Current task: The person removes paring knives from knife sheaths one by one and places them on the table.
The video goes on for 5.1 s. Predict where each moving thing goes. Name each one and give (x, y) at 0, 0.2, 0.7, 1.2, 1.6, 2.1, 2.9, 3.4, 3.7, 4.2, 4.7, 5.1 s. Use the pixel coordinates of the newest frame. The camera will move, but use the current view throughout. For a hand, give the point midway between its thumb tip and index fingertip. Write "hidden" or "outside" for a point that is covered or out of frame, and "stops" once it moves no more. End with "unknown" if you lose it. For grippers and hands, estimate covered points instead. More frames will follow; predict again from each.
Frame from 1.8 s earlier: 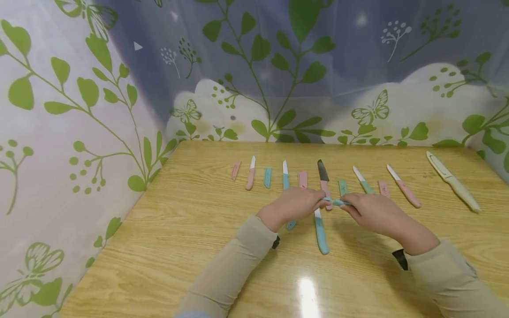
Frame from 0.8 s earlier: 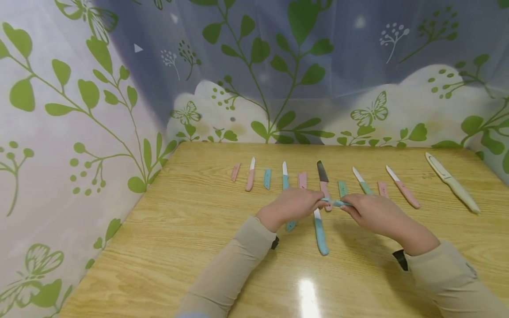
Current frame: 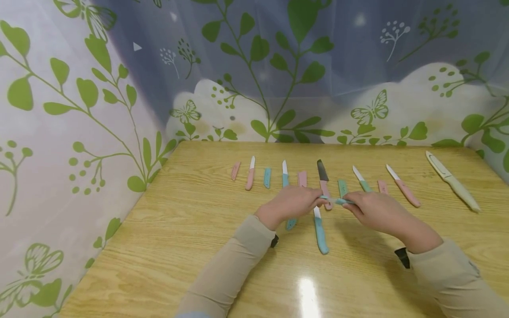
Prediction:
blue-handled paring knife with white blade: (341, 201) (342, 201) (343, 201) (344, 201) (345, 200) (345, 200) (347, 199) (349, 199) (349, 198) (350, 198) (355, 196) (362, 188)
blue knife sheath: (322, 197) (322, 197) (321, 196) (321, 196) (320, 195) (320, 195) (319, 194) (318, 193) (318, 192) (317, 192) (312, 188) (307, 186)
left hand: (319, 202) (319, 201) (318, 201) (316, 201) (317, 200) (316, 200) (314, 199) (313, 199) (312, 199) (311, 199) (308, 195) (308, 191)
right hand: (339, 203) (339, 203) (341, 202) (342, 203) (342, 202) (344, 202) (345, 199) (346, 199) (347, 200) (347, 199) (352, 196) (357, 190)

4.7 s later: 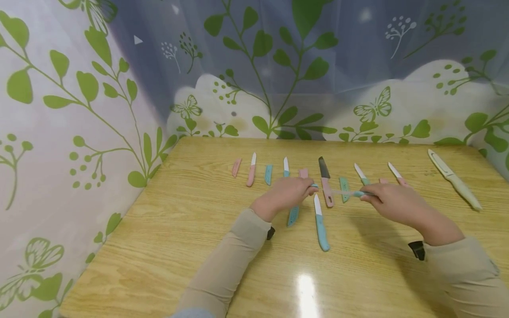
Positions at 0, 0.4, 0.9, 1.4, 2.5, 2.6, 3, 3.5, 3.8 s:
blue-handled paring knife with white blade: (357, 193) (366, 184) (376, 194) (374, 211) (369, 219) stops
blue knife sheath: (314, 185) (309, 183) (327, 195) hidden (341, 230) stops
left hand: (309, 192) (310, 188) (322, 197) unknown
right hand: (354, 194) (359, 188) (370, 199) (368, 216) (365, 220) (364, 220) (366, 213) (387, 173) (411, 163)

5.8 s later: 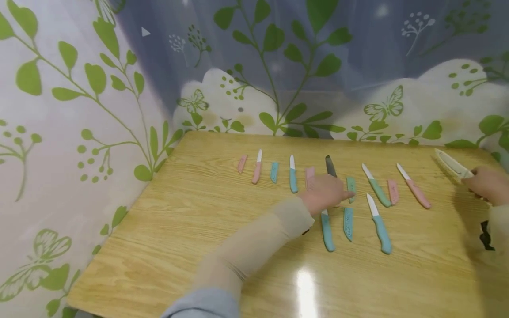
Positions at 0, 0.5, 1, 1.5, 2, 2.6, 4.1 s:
cream-handled knife with metal blade: hidden (416, 168) (363, 192) (354, 202) stops
cream knife sheath: hidden (390, 153) (347, 187) (343, 202) (346, 200) (345, 199) hidden
left hand: (333, 198) (324, 169) (343, 179) (339, 207) (337, 205) (337, 204) (338, 208)

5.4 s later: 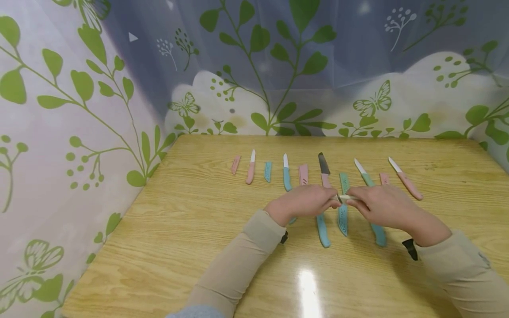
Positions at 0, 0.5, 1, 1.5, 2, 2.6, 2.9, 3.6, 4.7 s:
cream-handled knife with metal blade: (346, 197) (348, 198) (355, 195) (356, 195) (357, 195) (359, 195) (359, 195) (360, 194) (364, 193)
right hand: (343, 199) (345, 201) (351, 198) (352, 197) (353, 197) (356, 196) (356, 197) (356, 196) (361, 196)

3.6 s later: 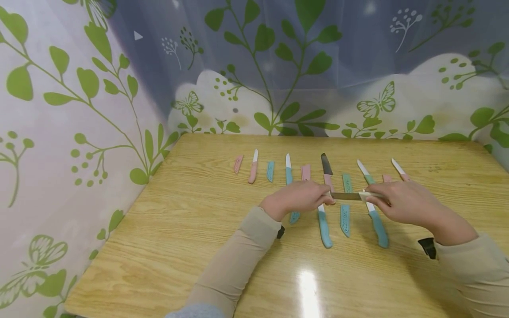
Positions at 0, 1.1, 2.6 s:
cream-handled knife with metal blade: (363, 195) (367, 195) (387, 185)
left hand: (325, 201) (326, 199) (317, 193)
right hand: (359, 197) (364, 197) (381, 183)

